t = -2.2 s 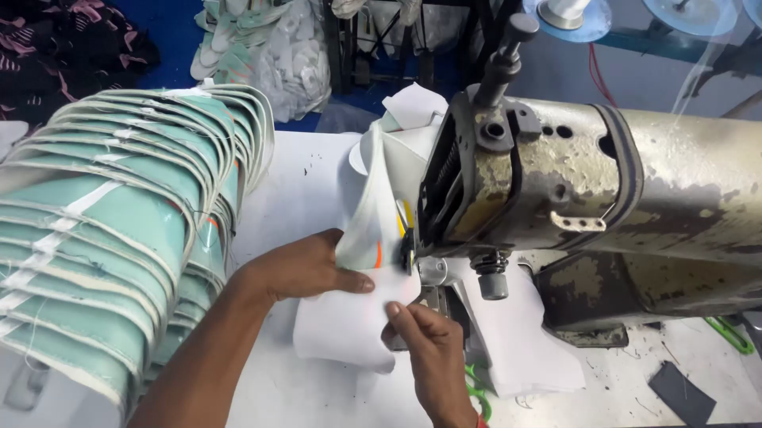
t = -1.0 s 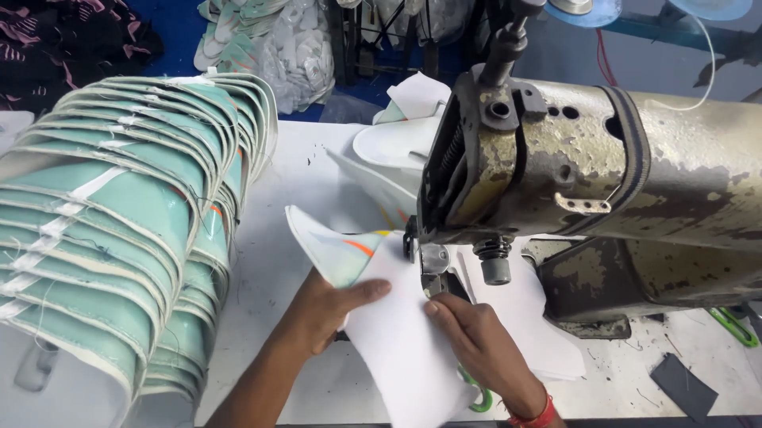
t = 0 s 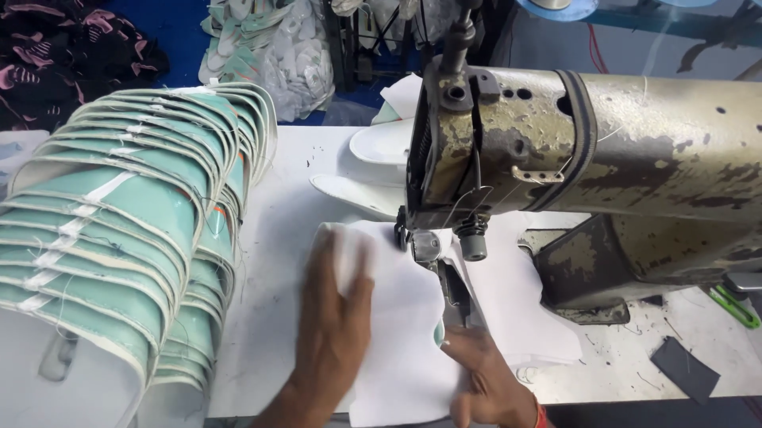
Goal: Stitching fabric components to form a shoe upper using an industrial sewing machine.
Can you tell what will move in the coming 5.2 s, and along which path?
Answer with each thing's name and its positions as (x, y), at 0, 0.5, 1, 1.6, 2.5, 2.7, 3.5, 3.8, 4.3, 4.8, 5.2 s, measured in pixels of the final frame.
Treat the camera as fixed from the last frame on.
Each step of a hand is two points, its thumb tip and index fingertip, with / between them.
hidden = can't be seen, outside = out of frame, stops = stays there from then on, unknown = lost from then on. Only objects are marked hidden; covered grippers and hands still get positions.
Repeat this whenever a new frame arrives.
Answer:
mint and white shoe upper with white lining: (393, 309) (396, 304) (393, 305) (388, 293) (358, 250) (352, 243) (349, 260) (347, 255) (350, 258) (371, 276) (370, 265)
left hand: (367, 283)/(362, 239) (371, 349)/(385, 309) (385, 312)/(392, 266) (418, 356)/(428, 300) (359, 291)/(402, 268) (356, 285)/(402, 270) (365, 307)/(395, 290) (378, 305)/(401, 283) (379, 307)/(401, 273) (417, 347)/(414, 302) (411, 333)/(398, 301)
right hand: (460, 418)/(429, 331) (483, 325)/(442, 341) (422, 316)/(413, 325) (451, 338)/(445, 325) (386, 305)/(373, 305) (378, 305)/(365, 299) (387, 312)/(384, 285) (386, 322)/(390, 290) (393, 331)/(386, 314) (436, 328)/(436, 277) (414, 310)/(413, 275)

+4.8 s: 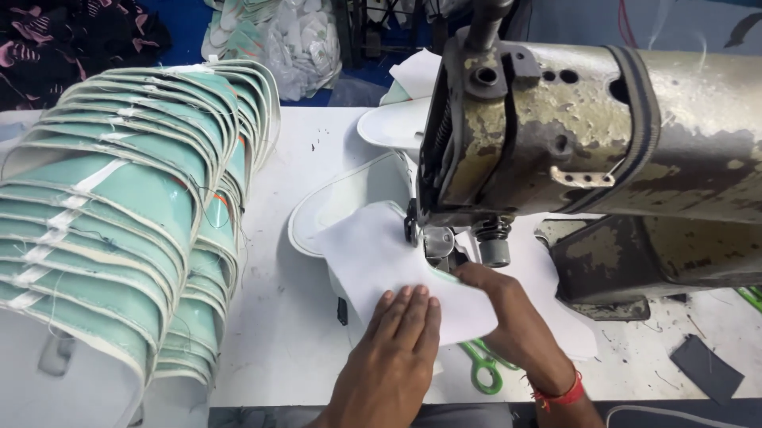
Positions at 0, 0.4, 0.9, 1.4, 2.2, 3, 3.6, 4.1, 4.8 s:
mint and white shoe upper with white lining: (381, 271) (380, 260) (377, 247) (370, 241) (384, 257) (379, 259) (370, 270) (356, 257) (377, 283)
left hand: (429, 347)/(427, 300) (423, 332)/(410, 298) (404, 313)/(404, 264) (394, 296)/(410, 271) (399, 310)/(418, 292) (403, 317)/(421, 300) (369, 261)/(358, 256) (364, 219)/(363, 225) (357, 254)/(372, 245)
right hand: (450, 326)/(450, 272) (427, 307)/(426, 270) (422, 302)/(417, 276) (405, 306)/(400, 290) (410, 314)/(403, 297) (435, 296)/(405, 301) (421, 287)/(398, 303) (422, 260)/(393, 270) (410, 315)/(408, 295)

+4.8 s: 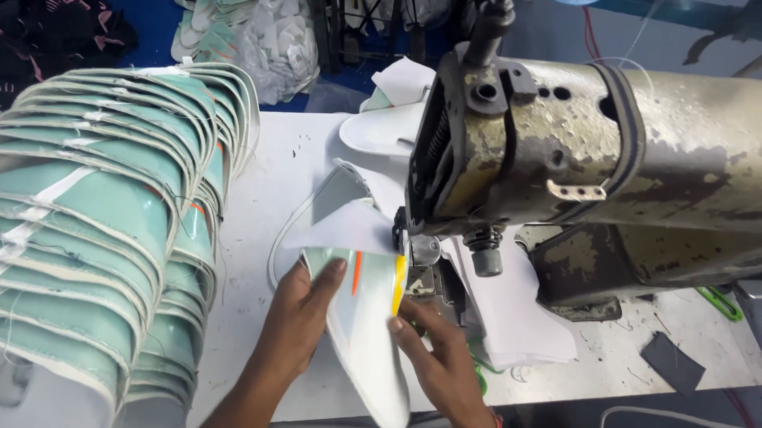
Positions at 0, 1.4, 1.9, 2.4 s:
mint and white shoe upper with white lining: (360, 291) (364, 255) (352, 87) (370, 137)
left hand: (339, 263)/(354, 253) (359, 227)/(344, 197) (360, 141)/(363, 130) (339, 232)/(319, 194)

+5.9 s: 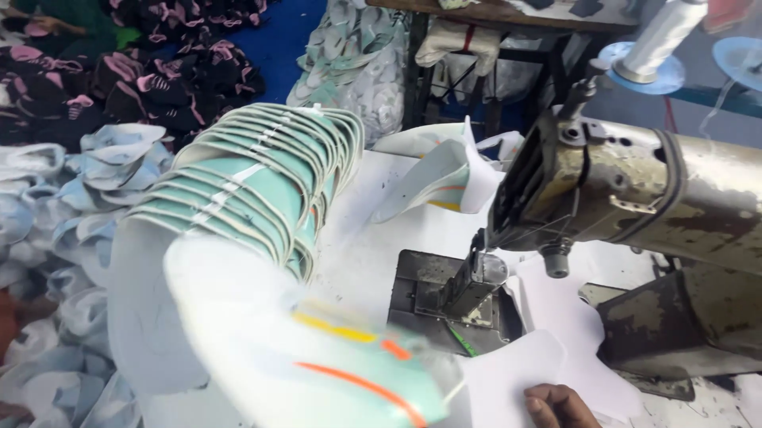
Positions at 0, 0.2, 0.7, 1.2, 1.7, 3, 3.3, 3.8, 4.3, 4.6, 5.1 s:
mint and white shoe upper: hidden (394, 331) (375, 318) (356, 303) (378, 324) (370, 328) (363, 330) (400, 284) (427, 242) (427, 236) (441, 230)
white fabric lining piece: (512, 380) (516, 391) (503, 421) outside outside (436, 424) outside (416, 386) (405, 325) (392, 326) (395, 322)
right hand: (528, 405)/(532, 402) (538, 410)/(541, 405) (527, 425)/(529, 412) outside/(509, 419) outside (453, 416)/(458, 390) (452, 413)/(458, 405) (466, 351)/(455, 339) (470, 305)/(464, 291) (464, 303)/(450, 315) (448, 298)/(436, 318)

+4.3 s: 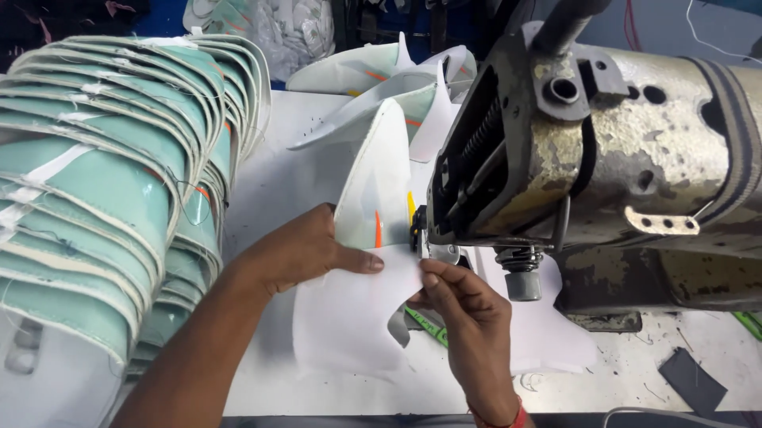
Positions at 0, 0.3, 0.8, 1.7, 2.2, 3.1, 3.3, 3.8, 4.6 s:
mint and white shoe upper: (375, 208) (374, 200) (391, 192) (336, 244) (352, 232) (373, 277) (364, 286) (414, 354) (409, 362)
white fabric lining piece: (355, 311) (340, 313) (342, 310) (401, 340) (413, 333) (402, 333) (413, 320) (390, 275) (406, 286)
left hand: (381, 269)/(384, 239) (372, 260)/(341, 225) (378, 260)/(356, 220) (384, 313)/(386, 265) (388, 275)/(391, 231) (374, 297)/(327, 236) (423, 387)/(419, 317) (399, 326)/(390, 289) (399, 339)/(398, 265)
right hand: (431, 282)/(424, 264) (424, 282)/(408, 295) (403, 279)/(391, 303) (448, 300)/(431, 310) (440, 294)/(431, 302) outside/(424, 342) outside/(439, 331) (481, 338)/(454, 345) (471, 319)/(440, 317)

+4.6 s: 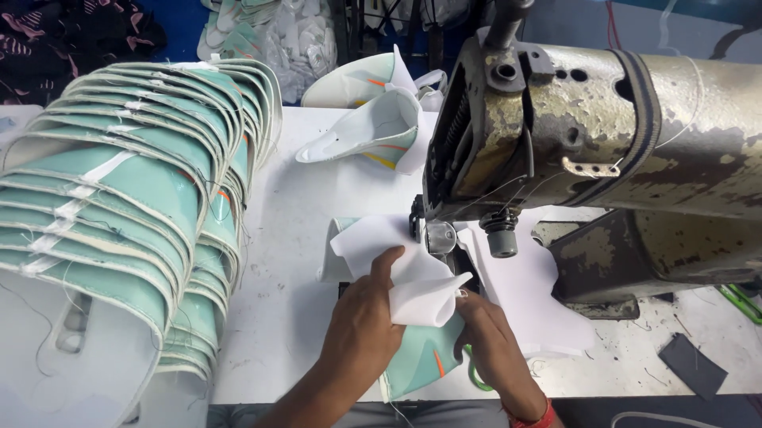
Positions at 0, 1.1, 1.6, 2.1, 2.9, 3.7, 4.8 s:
mint and white shoe upper: (411, 339) (413, 340) (413, 341) (407, 305) (358, 289) (321, 210) (302, 243)
white fabric lining piece: (405, 271) (406, 269) (402, 271) (400, 282) (384, 257) (386, 244) (377, 243)
left hand: (400, 318)/(396, 250) (417, 314)/(400, 252) (401, 318)/(399, 250) (406, 330)/(429, 290) (380, 301)/(416, 269) (359, 288)/(410, 280) (386, 294)/(410, 277)
right hand: (465, 299)/(438, 301) (438, 322)/(431, 304) (436, 314)/(429, 318) (458, 328)/(444, 317) (422, 325)/(413, 317) (383, 287)/(377, 265) (384, 307)/(391, 277)

